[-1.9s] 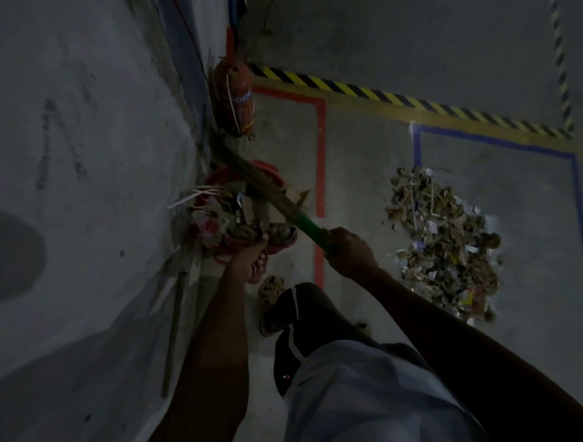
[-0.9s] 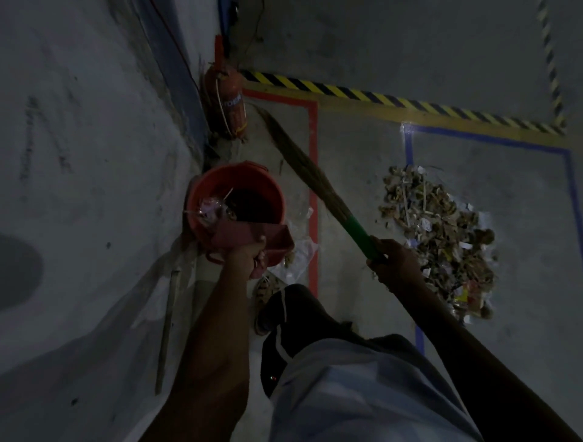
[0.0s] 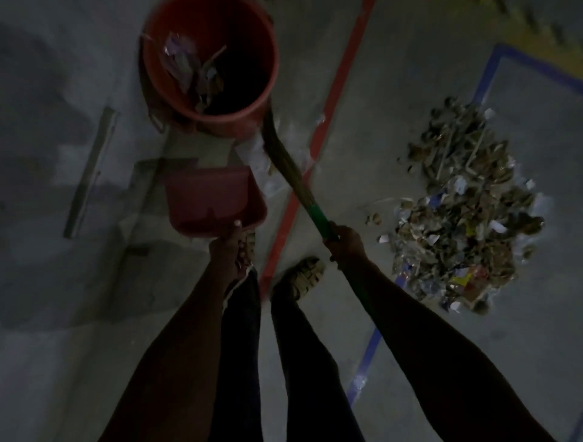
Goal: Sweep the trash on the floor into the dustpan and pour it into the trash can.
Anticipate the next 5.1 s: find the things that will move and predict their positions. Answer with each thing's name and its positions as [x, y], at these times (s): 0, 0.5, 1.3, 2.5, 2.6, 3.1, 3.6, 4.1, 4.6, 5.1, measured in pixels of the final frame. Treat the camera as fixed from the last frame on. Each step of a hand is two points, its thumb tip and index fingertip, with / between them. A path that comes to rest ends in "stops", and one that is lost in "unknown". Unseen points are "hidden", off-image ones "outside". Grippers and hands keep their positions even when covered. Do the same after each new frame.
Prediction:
red plastic dustpan: [214, 200] [251, 195] [275, 201] [288, 174] [294, 168] [336, 128] [403, 115] [440, 121] [432, 136] [403, 126]
grass broom with green handle: [310, 204] [317, 211] [368, 216] [340, 199] [339, 198] [416, 205] [425, 179] [462, 166] [459, 209] [448, 201]
pile of cardboard and plastic scraps: [469, 210] [469, 210] [469, 210] [469, 210] [469, 210] [469, 218] [469, 219] [479, 215] [477, 231] [484, 228]
white paper sheet: [269, 164] [266, 159] [404, 173] [392, 171] [392, 171] [409, 167] [403, 181] stops
left hand: [242, 222]/[240, 240] [265, 218]/[262, 233] [285, 223]/[280, 237] [292, 202]/[284, 218] [296, 198]/[289, 213] [330, 164]/[316, 177] [393, 149]/[379, 157] [429, 153]/[415, 163] [418, 165]/[401, 171] [385, 156]/[374, 158]
right hand: [324, 241]/[332, 224] [325, 235]/[327, 229] [361, 244]/[369, 233] [340, 223]/[346, 211] [339, 219]/[346, 207] [395, 228]/[408, 220] [415, 198]/[422, 190] [456, 178]/[458, 176] [448, 219]/[452, 219] [430, 214]/[437, 211]

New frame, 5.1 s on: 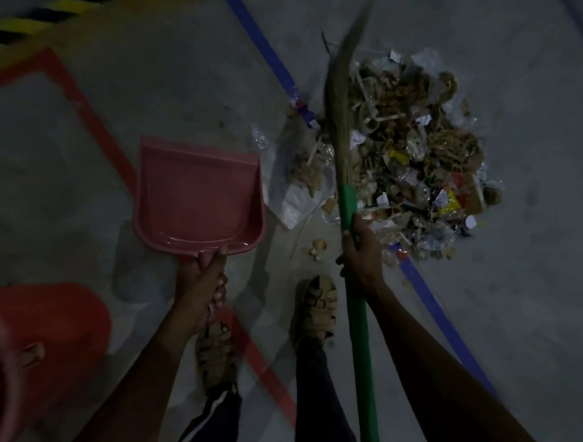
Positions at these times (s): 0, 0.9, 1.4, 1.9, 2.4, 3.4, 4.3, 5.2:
red plastic dustpan: [200, 198] [198, 240] [262, 253] [262, 289] [278, 281] [282, 197] [316, 168] [329, 180]
grass broom with green handle: [347, 196] [333, 233] [390, 276] [365, 326] [395, 288] [410, 165] [395, 156] [406, 187]
pile of cardboard and plastic scraps: [410, 157] [406, 173] [436, 191] [448, 221] [463, 205] [418, 152] [407, 161] [396, 173]
white paper sheet: [293, 193] [298, 184] [378, 159] [310, 154] [310, 154] [310, 154] [345, 115] [316, 118]
left hand: [225, 245]/[216, 264] [220, 291]/[211, 318] [275, 301]/[266, 323] [275, 336]/[268, 364] [293, 326]/[281, 350] [276, 227]/[260, 241] [302, 177]/[289, 182] [317, 176]/[303, 181]
right hand: [347, 232]/[350, 216] [336, 279]/[341, 254] [388, 316]/[394, 296] [384, 378]/[382, 350] [401, 351]/[409, 321] [393, 209]/[420, 186] [383, 189]/[397, 177] [392, 213]/[401, 206]

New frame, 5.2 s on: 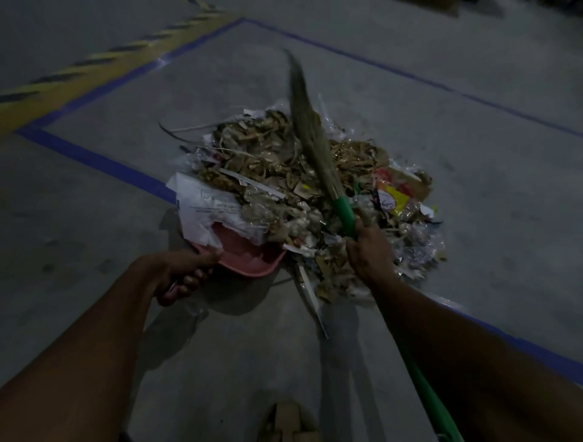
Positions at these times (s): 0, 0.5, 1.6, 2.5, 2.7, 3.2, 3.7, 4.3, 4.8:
red plastic dustpan: [242, 248] [241, 248] [236, 253] [246, 227] [243, 213] hidden hidden hidden hidden
grass broom with green handle: [341, 202] [308, 234] [321, 245] [308, 218] [317, 199] hidden hidden hidden hidden
pile of cardboard and plastic scraps: [319, 196] [317, 197] [312, 200] [317, 188] [316, 185] [305, 183] stops
white paper sheet: [205, 208] [207, 205] [206, 203] [196, 181] [178, 188] [42, 183] outside hidden hidden
left hand: [224, 252]/[204, 270] [227, 249]/[213, 266] [235, 254]/[217, 272] [249, 229]/[232, 249] [251, 220]/[231, 244] unknown
right hand: [349, 241]/[352, 229] [333, 277]/[331, 258] [344, 296]/[344, 263] [341, 268]/[335, 233] [367, 252]/[350, 215] unknown

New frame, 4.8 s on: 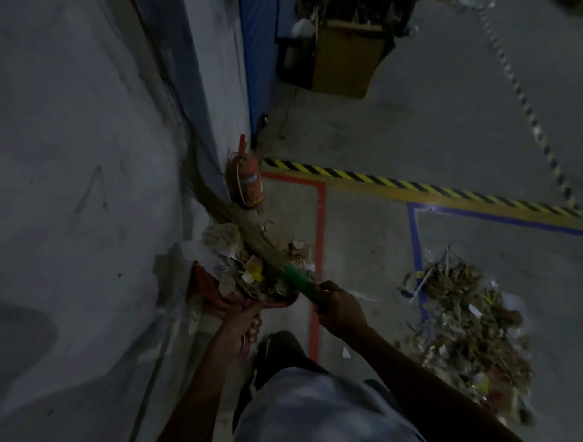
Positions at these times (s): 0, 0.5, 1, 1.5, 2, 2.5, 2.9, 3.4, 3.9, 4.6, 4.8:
red plastic dustpan: [255, 284] [231, 270] [232, 273] [263, 297] [287, 340] [281, 323] [298, 320] [308, 323] [312, 311] [326, 315] [327, 320]
grass broom with green handle: [286, 271] [264, 257] [295, 260] [356, 293] [370, 329] [317, 320] [340, 325] [373, 322] [356, 300] [414, 334] [389, 346]
pile of cardboard and plastic scraps: [469, 333] [469, 333] [469, 333] [469, 333] [469, 333] [469, 333] [469, 333] [469, 333] [469, 333] [456, 336] [449, 344]
white paper sheet: [202, 255] [202, 268] [219, 268] [218, 279] stops
rounded cardboard scrap: hidden hidden [305, 285] [314, 293] [314, 293] [314, 293] [326, 288] [346, 286] [364, 284] stops
left hand: [261, 303]/[257, 317] [241, 274]/[233, 287] [243, 282]/[234, 286] [273, 300]/[268, 314] [309, 355]/[308, 376] [301, 344]/[301, 360] [314, 346]/[312, 361] [320, 347]/[318, 360] [320, 335]/[316, 346] [332, 340]/[324, 352] [333, 347]/[324, 358]
right hand: [318, 310]/[314, 288] [287, 287]/[288, 277] [322, 303]/[321, 294] [382, 341]/[386, 327] [392, 356]/[388, 338] [327, 335]/[325, 324] [347, 343]/[349, 337] [375, 346]/[382, 334] [357, 311]/[360, 307] [408, 350]/[409, 352] [391, 366]/[395, 361]

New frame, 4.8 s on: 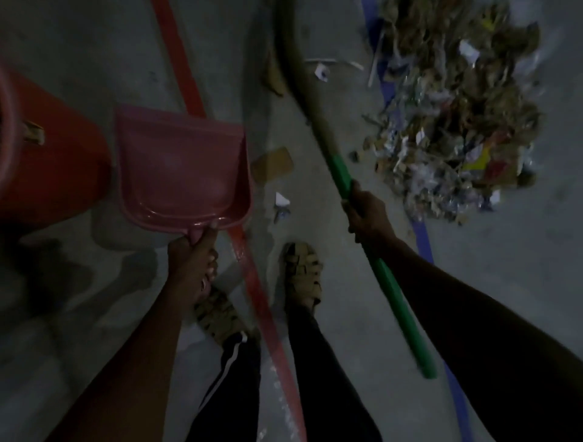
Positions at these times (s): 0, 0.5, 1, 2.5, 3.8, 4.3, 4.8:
red plastic dustpan: [183, 170] [201, 205] [201, 247] [292, 256] [136, 116] [231, 22] [278, 9]
grass broom with green handle: [337, 166] [400, 220] [333, 260] [449, 258] [296, 120] [365, 117] [339, 71]
pile of cardboard and plastic scraps: [455, 109] [475, 140] [478, 157] [479, 161] [456, 97] stops
rectangular cardboard piece: [272, 165] [272, 165] [284, 163] hidden [392, 74] stops
rounded cardboard scrap: [274, 75] [349, 30] stops
left hand: [218, 217]/[210, 244] [230, 251]/[219, 281] [236, 288]/[229, 318] [308, 297]/[303, 324] [169, 168]/[166, 200] [255, 89]/[246, 113] [293, 70]/[285, 88]
right hand: [345, 199]/[352, 187] [393, 253]/[407, 239] [354, 305]/[348, 275] [450, 312]/[455, 279] [300, 147]/[303, 143] [367, 159]/[371, 141] [349, 99]/[350, 83]

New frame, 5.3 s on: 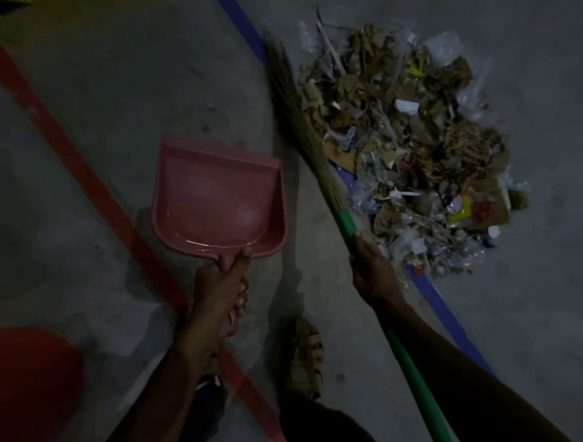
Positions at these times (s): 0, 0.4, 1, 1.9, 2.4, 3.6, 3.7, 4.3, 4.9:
red plastic dustpan: [220, 200] [223, 191] [165, 125] outside [257, 96] [300, 112] [304, 111] [326, 83] outside
grass broom with green handle: [343, 219] [298, 188] [340, 172] [330, 130] [394, 137] [361, 178] [363, 178] [375, 176] outside
pile of cardboard and plastic scraps: [410, 150] [412, 156] [405, 134] [420, 104] [424, 109] [427, 146] [427, 143] [449, 154] [449, 154]
rounded cardboard scrap: [312, 98] [311, 132] [311, 132] [311, 132] [311, 132] hidden hidden hidden hidden
left hand: [247, 244]/[243, 271] [248, 236]/[246, 259] [191, 191]/[191, 210] [246, 65]/[237, 87] [252, 130]/[238, 141] [292, 136]/[274, 140] [297, 136]/[279, 141] [320, 115]/[298, 112] unknown
right hand: [352, 259]/[354, 236] [306, 226]/[308, 202] [343, 208]/[346, 193] [335, 160]/[334, 154] [384, 195]/[402, 159] [353, 222]/[365, 198] [354, 222]/[366, 197] [364, 227]/[384, 199] [582, 173]/outside

